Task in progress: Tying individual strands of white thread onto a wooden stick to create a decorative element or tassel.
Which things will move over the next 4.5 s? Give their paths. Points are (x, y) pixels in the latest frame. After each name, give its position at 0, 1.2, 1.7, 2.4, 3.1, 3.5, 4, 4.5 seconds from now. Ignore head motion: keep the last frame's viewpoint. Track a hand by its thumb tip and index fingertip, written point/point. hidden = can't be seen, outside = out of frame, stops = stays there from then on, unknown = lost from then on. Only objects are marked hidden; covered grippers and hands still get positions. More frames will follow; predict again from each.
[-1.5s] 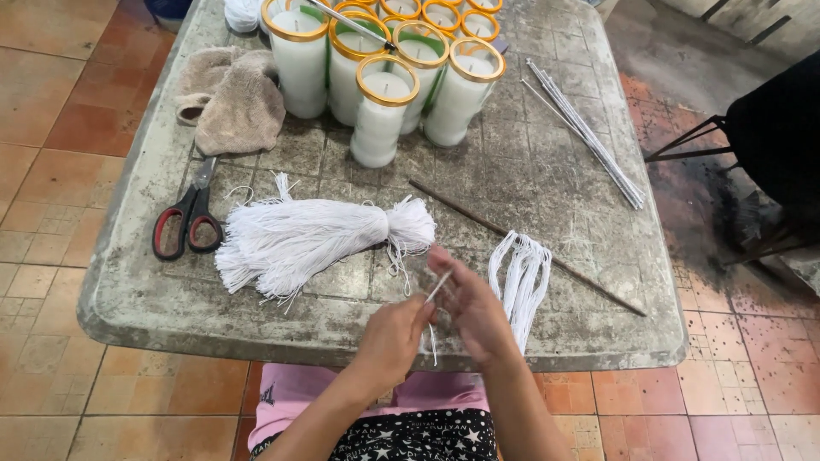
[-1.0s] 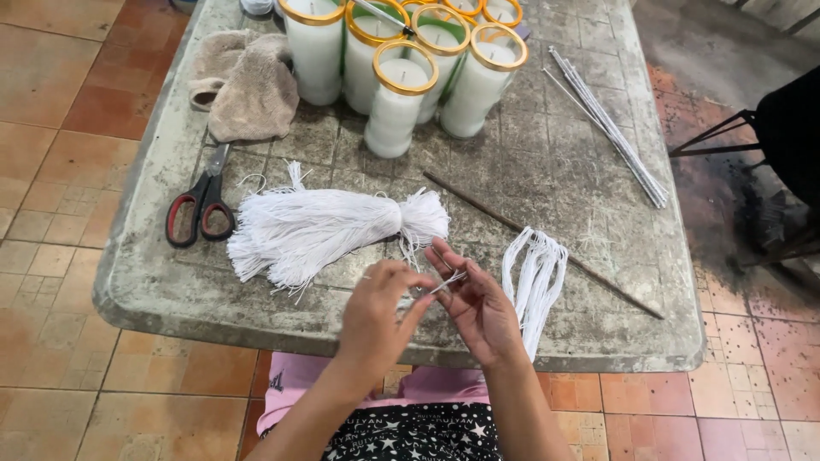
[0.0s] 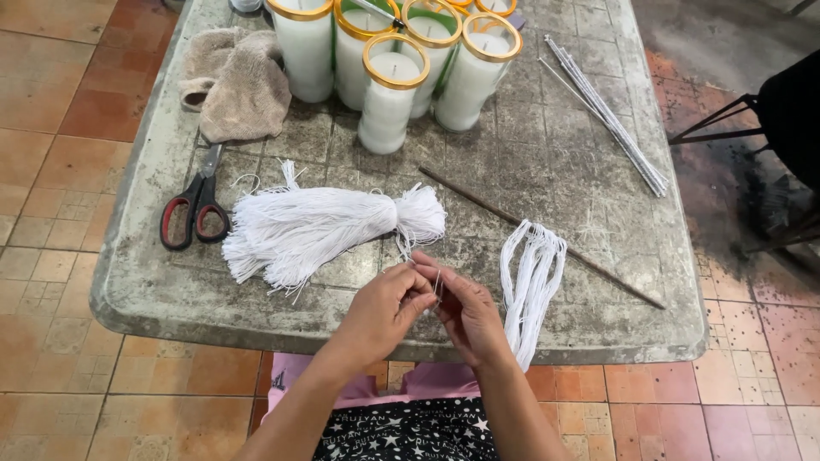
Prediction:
small bunch of white thread strands: (437, 284) (434, 283) (416, 312) (403, 312) (443, 311) (465, 277) (416, 284) (418, 287)
left hand: (434, 294)/(428, 304) (434, 295)/(429, 297) (410, 319)/(404, 318) (397, 233)/(405, 230) (434, 260)/(480, 286) (377, 289)/(381, 289) (381, 287)/(392, 296) (397, 290)/(403, 289)
right hand: (445, 273)/(421, 268) (450, 281)/(434, 296) (445, 281)/(432, 297) (407, 263)/(418, 266) (456, 287)/(464, 292) (517, 261)/(527, 261) (392, 306)/(395, 300) (400, 300)/(404, 296)

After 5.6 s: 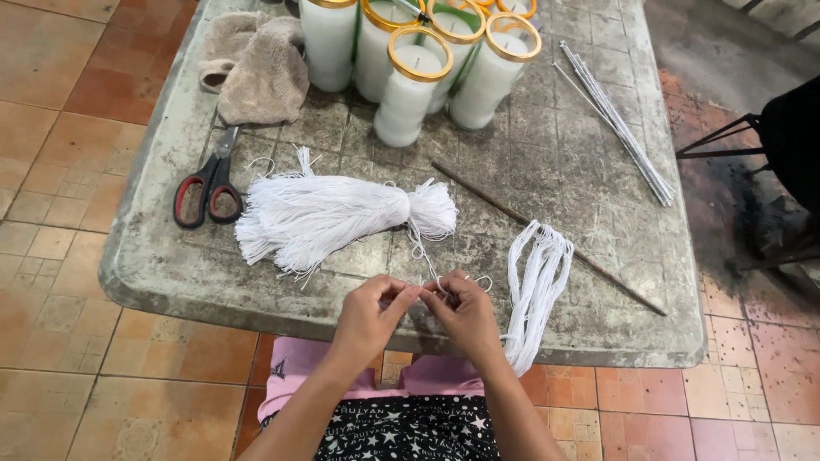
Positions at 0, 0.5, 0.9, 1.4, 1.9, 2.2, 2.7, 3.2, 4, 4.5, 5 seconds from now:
small bunch of white thread strands: (434, 287) (439, 284) (438, 287) (437, 289) (445, 281) (492, 255) (424, 268) (411, 307) (447, 287) (445, 290) (438, 297)
left hand: (413, 292)/(410, 301) (422, 293)/(426, 296) (427, 311)/(427, 311) (418, 292)/(414, 280) (437, 293)/(433, 273) (372, 272)/(382, 280) (404, 281)/(405, 278) (422, 300)/(420, 292) (442, 273)/(440, 276) (442, 281)/(443, 279) (436, 285)/(427, 277)
right hand: (420, 300)/(425, 297) (428, 288)/(422, 302) (437, 283)/(439, 289) (412, 304)/(417, 302) (420, 295)/(423, 292) (527, 247)/(532, 266) (419, 275)/(425, 275) (444, 305)/(441, 293) (448, 284)/(451, 288) (459, 271)/(455, 284) (450, 273)/(447, 288)

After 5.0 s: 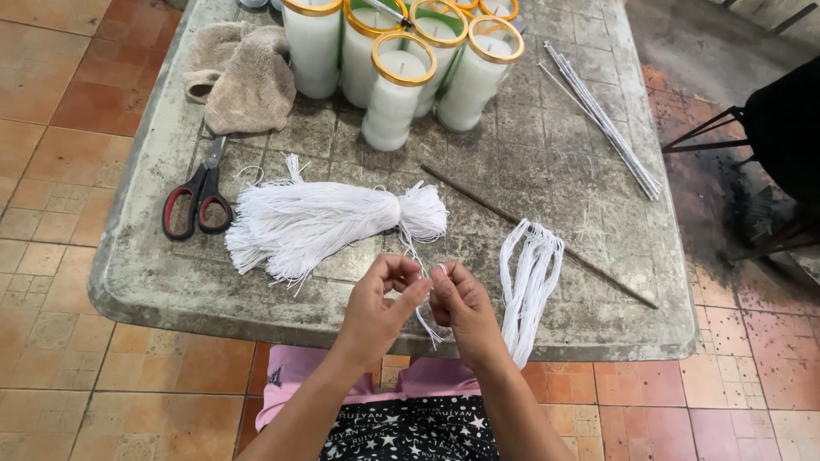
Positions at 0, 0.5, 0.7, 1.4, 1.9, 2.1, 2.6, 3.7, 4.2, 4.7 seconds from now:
small bunch of white thread strands: (427, 295) (422, 298) (422, 299) (422, 294) (422, 295) (413, 294) (427, 276) (428, 285) stops
left hand: (424, 282)/(415, 275) (415, 275)/(415, 285) (412, 270)/(412, 281) (404, 273)/(404, 282) (402, 286)/(392, 292) (406, 278)/(403, 284) (422, 292)/(413, 300) (436, 282)/(431, 284) (437, 292)/(431, 294) (394, 240)/(402, 235)
right hand: (438, 270)/(435, 285) (435, 279)/(430, 291) (431, 288)/(428, 291) (430, 285)/(427, 284) (418, 282)/(420, 291) (434, 277)/(444, 294) (467, 250)/(431, 240) (453, 268)/(425, 257) (444, 271)/(422, 256) (416, 269)/(420, 259)

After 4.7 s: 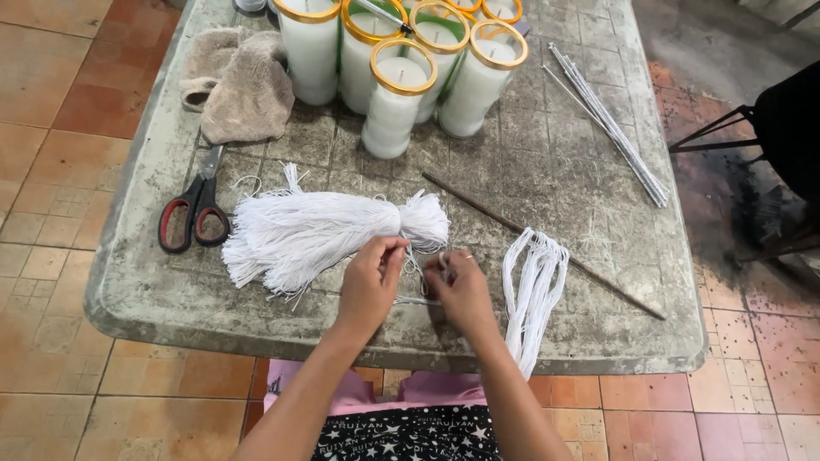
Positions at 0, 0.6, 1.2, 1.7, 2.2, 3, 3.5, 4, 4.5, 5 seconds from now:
small bunch of white thread strands: (429, 295) (466, 312) (496, 267) (429, 292) (415, 289) (435, 297) (432, 300) (431, 299) (418, 293) (481, 254)
left hand: (401, 253)/(408, 247) (399, 252)/(411, 233) (427, 291)/(446, 272) (368, 303)/(368, 297) (379, 302)/(373, 288) (387, 322)/(366, 304) (374, 305)/(366, 304) (363, 316)/(353, 307) (397, 297)/(397, 279) (355, 282)/(358, 287)
right hand: (422, 280)/(427, 269) (466, 329)/(467, 333) (545, 262)/(541, 257) (425, 303)/(432, 289) (399, 300)/(406, 294) (444, 306)/(452, 304) (449, 313)/(457, 309) (447, 311)/(453, 306) (397, 306)/(407, 298) (513, 242)/(517, 254)

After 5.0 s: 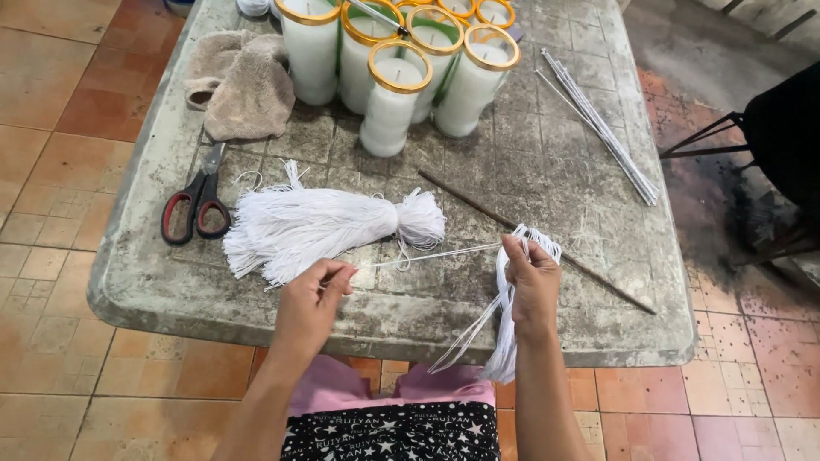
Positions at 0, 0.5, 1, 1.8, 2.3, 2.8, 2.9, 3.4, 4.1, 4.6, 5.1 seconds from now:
small bunch of white thread strands: (474, 250) (450, 280) (446, 285) (418, 277) (404, 283) (424, 280) (430, 283) (423, 286) (422, 301) stops
left hand: (352, 275)/(355, 281) (438, 284)/(435, 272) (435, 271)/(434, 273) (394, 283)/(397, 285) (404, 306)/(410, 314) (403, 307)/(415, 317) (424, 337)/(421, 340) (410, 285)/(408, 282) (415, 289)/(418, 294) (402, 280)/(401, 284) (396, 272)/(386, 269)
right hand: (505, 239)/(509, 251) (427, 286)/(436, 290) (423, 298)/(432, 297) (401, 302)/(408, 282) (388, 290)/(384, 285) (421, 275)/(418, 271) (425, 273)/(424, 267) (421, 289)/(422, 294) (429, 279)/(423, 295) (432, 282)/(429, 298) (437, 285)/(430, 288)

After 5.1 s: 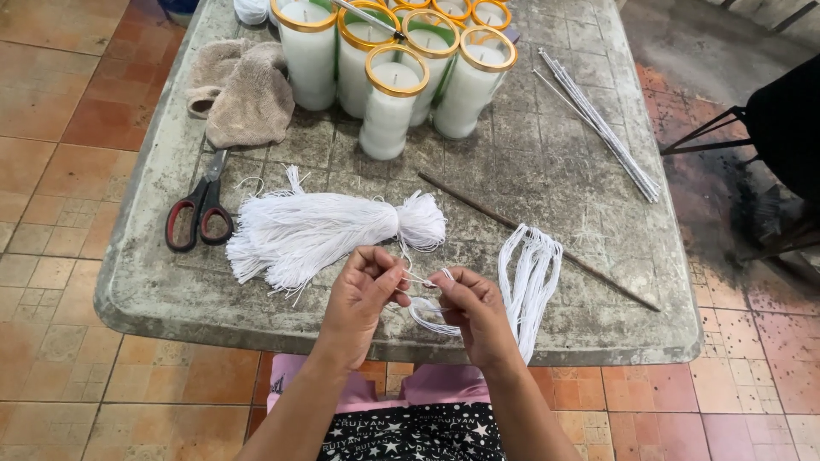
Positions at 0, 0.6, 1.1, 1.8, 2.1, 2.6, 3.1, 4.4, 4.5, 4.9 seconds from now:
small bunch of white thread strands: (424, 292) (425, 294) (418, 284) (424, 279) (417, 276) (418, 297) (450, 292) (461, 259) (459, 252) (454, 251)
left hand: (399, 268)/(389, 265) (406, 293)/(403, 271) (399, 286)/(404, 263) (422, 291)/(414, 291) (401, 288)/(399, 296) (386, 282)/(381, 229) (387, 302)/(393, 327) (398, 257)/(408, 251) (399, 249)/(406, 239) (404, 249)/(411, 241)
right hand: (441, 281)/(434, 284) (422, 289)/(413, 280) (435, 281)/(432, 291) (453, 253)/(447, 259) (463, 252)/(447, 241) (414, 292)/(401, 293) (569, 256)/(550, 253) (436, 260)/(447, 252) (433, 255)/(445, 246) (433, 249)/(440, 247)

